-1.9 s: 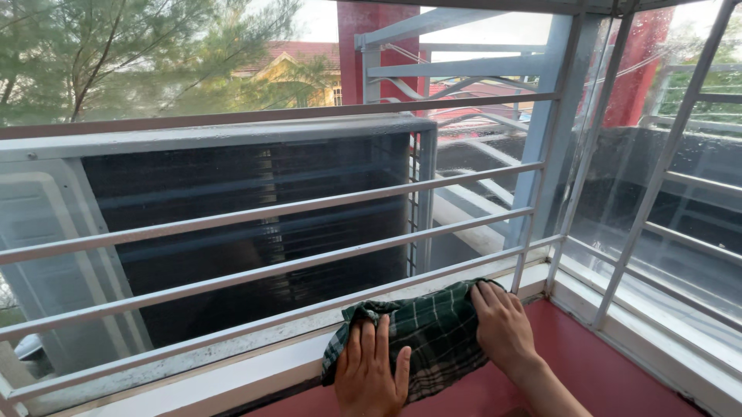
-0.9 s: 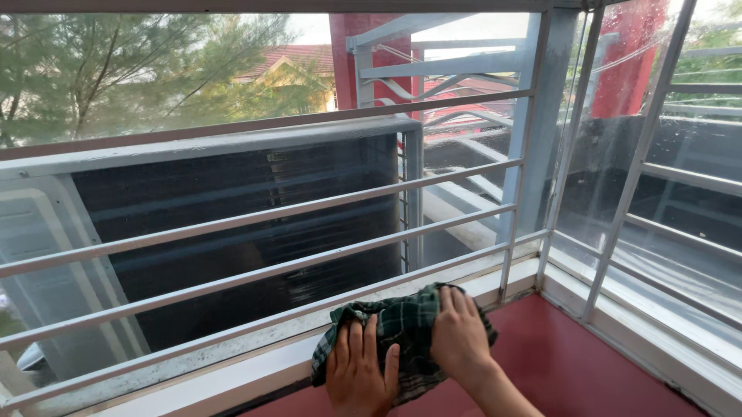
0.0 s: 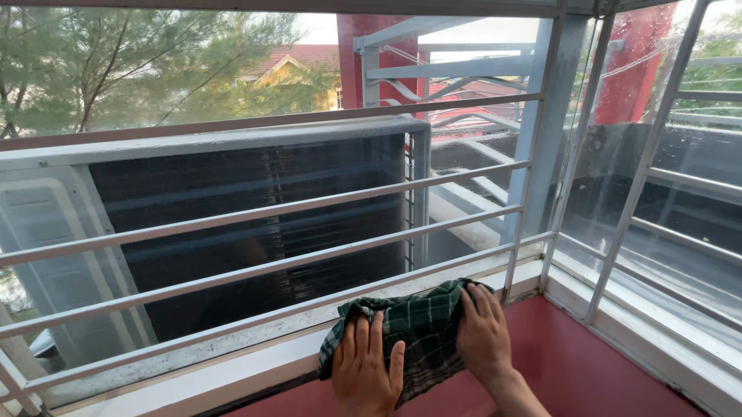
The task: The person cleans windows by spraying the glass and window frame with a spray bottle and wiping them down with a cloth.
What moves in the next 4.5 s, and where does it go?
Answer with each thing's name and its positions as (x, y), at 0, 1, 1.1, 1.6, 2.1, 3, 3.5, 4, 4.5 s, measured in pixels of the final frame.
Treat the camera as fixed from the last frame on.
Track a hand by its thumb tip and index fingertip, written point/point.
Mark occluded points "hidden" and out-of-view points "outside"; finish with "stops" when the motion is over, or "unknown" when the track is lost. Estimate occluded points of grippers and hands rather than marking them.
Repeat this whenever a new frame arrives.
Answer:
green plaid cloth: (421, 334) (406, 331) (396, 333) (419, 327) (396, 332) (406, 335) (416, 335) (422, 335) (391, 336)
left hand: (397, 341)/(377, 312) (396, 342)/(375, 314) (395, 342)/(374, 314) (396, 341)/(374, 314) (390, 353)/(373, 313) (390, 354)/(376, 314) (388, 356)/(376, 314) (391, 356)/(378, 314) (384, 359)/(370, 321)
right hand: (465, 313)/(463, 288) (424, 326)/(423, 304) (402, 338)/(400, 314) (467, 293)/(466, 280) (406, 329)/(406, 305) (421, 356)/(437, 313) (455, 307)/(485, 295) (467, 322)/(487, 298) (398, 339)/(403, 313)

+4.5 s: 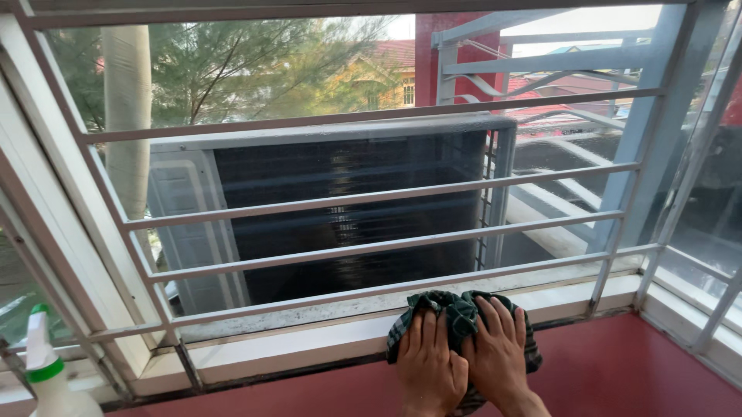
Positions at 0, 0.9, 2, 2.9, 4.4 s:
green plaid cloth: (460, 330) (314, 364) (465, 340) (353, 363) (426, 349)
left hand: (452, 351)/(440, 312) (266, 367)/(265, 338) (434, 348)/(412, 318) (297, 361)/(288, 337) (415, 362)/(401, 329)
right hand: (466, 334)/(473, 309) (344, 355)/(352, 328) (504, 323)/(506, 299) (389, 354)/(406, 325) (433, 345)/(437, 316)

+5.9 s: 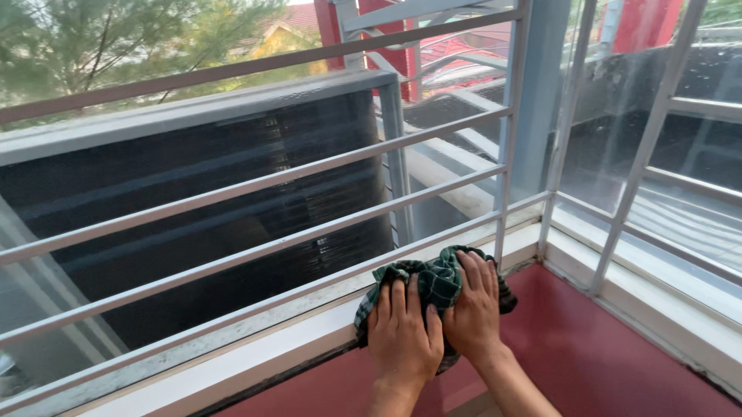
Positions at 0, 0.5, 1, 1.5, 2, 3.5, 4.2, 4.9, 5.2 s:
green plaid cloth: (442, 292) (463, 293) (498, 289) (491, 277) (491, 277) (418, 305) (351, 325) (388, 310) (392, 309)
left hand: (431, 308)/(411, 276) (465, 306)/(444, 269) (475, 297)/(458, 258) (479, 295)/(462, 253) (474, 300)/(462, 260) (381, 333)/(368, 295) (341, 347)/(327, 315) (335, 344)/(322, 315) (341, 356)/(328, 316)
right hand: (444, 290)/(455, 258) (468, 318)/(479, 282) (544, 279)/(550, 268) (499, 293)/(492, 232) (507, 285)/(494, 240) (442, 290)/(457, 260) (355, 329)/(355, 302) (438, 303)/(433, 266) (428, 309)/(436, 266)

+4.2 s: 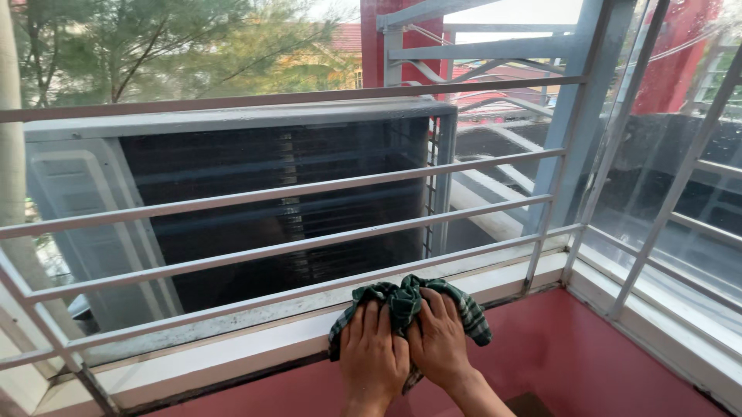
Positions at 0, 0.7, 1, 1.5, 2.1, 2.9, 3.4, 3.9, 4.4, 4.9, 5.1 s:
green plaid cloth: (406, 315) (438, 308) (441, 308) (420, 313) (436, 312) (393, 328) (369, 338) (311, 349) (293, 361) (295, 358) (272, 371)
left hand: (396, 333)/(384, 304) (391, 329)/(380, 304) (396, 341)/(386, 304) (361, 342)/(356, 314) (375, 340)/(363, 309) (360, 345)/(345, 320) (321, 359)/(311, 329) (270, 371)/(258, 341) (209, 390)/(193, 356) (268, 377)/(257, 341) (210, 394)/(195, 361)
right hand: (411, 319)/(412, 296) (482, 309)/(481, 275) (471, 314)/(483, 276) (439, 320)/(457, 274) (474, 310)/(487, 271) (421, 327)/(417, 291) (401, 338)/(405, 299) (348, 353)/(340, 320) (340, 360)/(333, 319) (314, 367)/(308, 331) (311, 369)/(304, 330)

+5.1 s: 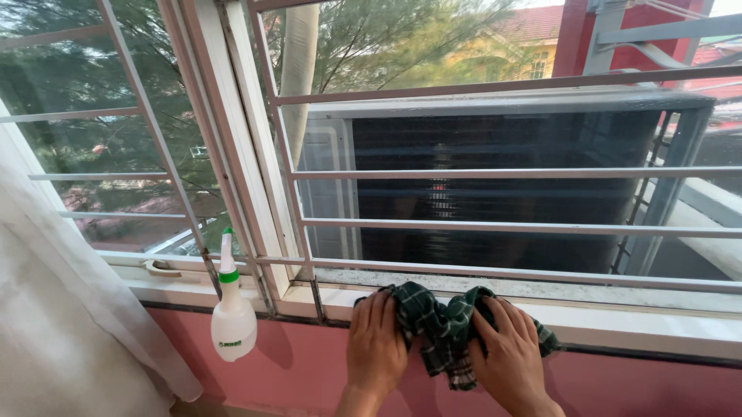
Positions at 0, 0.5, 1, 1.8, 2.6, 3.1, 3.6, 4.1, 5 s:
green plaid cloth: (442, 327) (402, 322) (352, 327) (327, 319) (347, 324) (329, 315) (395, 332) (430, 331) (407, 313)
left hand: (395, 326)/(388, 298) (369, 328)/(363, 303) (288, 343)/(282, 320) (299, 333)/(299, 300) (303, 324)/(294, 295) (315, 324)/(297, 297) (352, 351)/(322, 324) (409, 341)/(378, 303) (401, 318)/(388, 293)
right hand: (474, 338)/(472, 303) (422, 334)/(423, 306) (379, 331)/(378, 298) (348, 327)/(339, 302) (373, 331)/(376, 301) (344, 339)/(341, 305) (423, 338)/(431, 304) (450, 341)/(465, 303) (406, 327)/(410, 300)

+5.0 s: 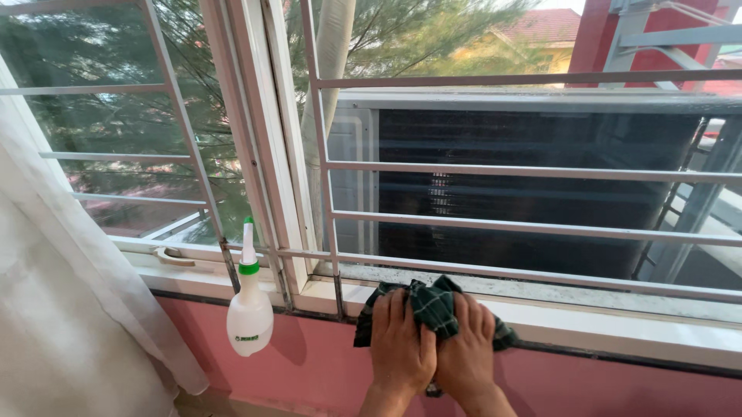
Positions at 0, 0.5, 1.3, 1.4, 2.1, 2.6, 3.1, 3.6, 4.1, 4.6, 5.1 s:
green plaid cloth: (434, 315) (409, 313) (465, 326) (454, 321) (472, 334) (458, 328) (463, 333) (538, 341) (546, 346) (585, 344) (545, 344)
left hand: (429, 320)/(413, 293) (400, 316)/(382, 290) (432, 310)/(409, 290) (431, 312)/(411, 291) (413, 316)/(404, 296) (417, 313)/(405, 294) (422, 318)/(406, 294) (473, 326)/(458, 306) (521, 330)/(507, 304) stops
right hand: (431, 329)/(435, 301) (420, 331)/(422, 301) (504, 315)/(525, 295) (472, 325)/(491, 298) (514, 337)/(528, 308) (488, 326)/(502, 297) (497, 333)/(506, 305) (598, 346)/(610, 316) (577, 345)/(583, 311) (659, 337)/(669, 314) (567, 336)/(571, 306)

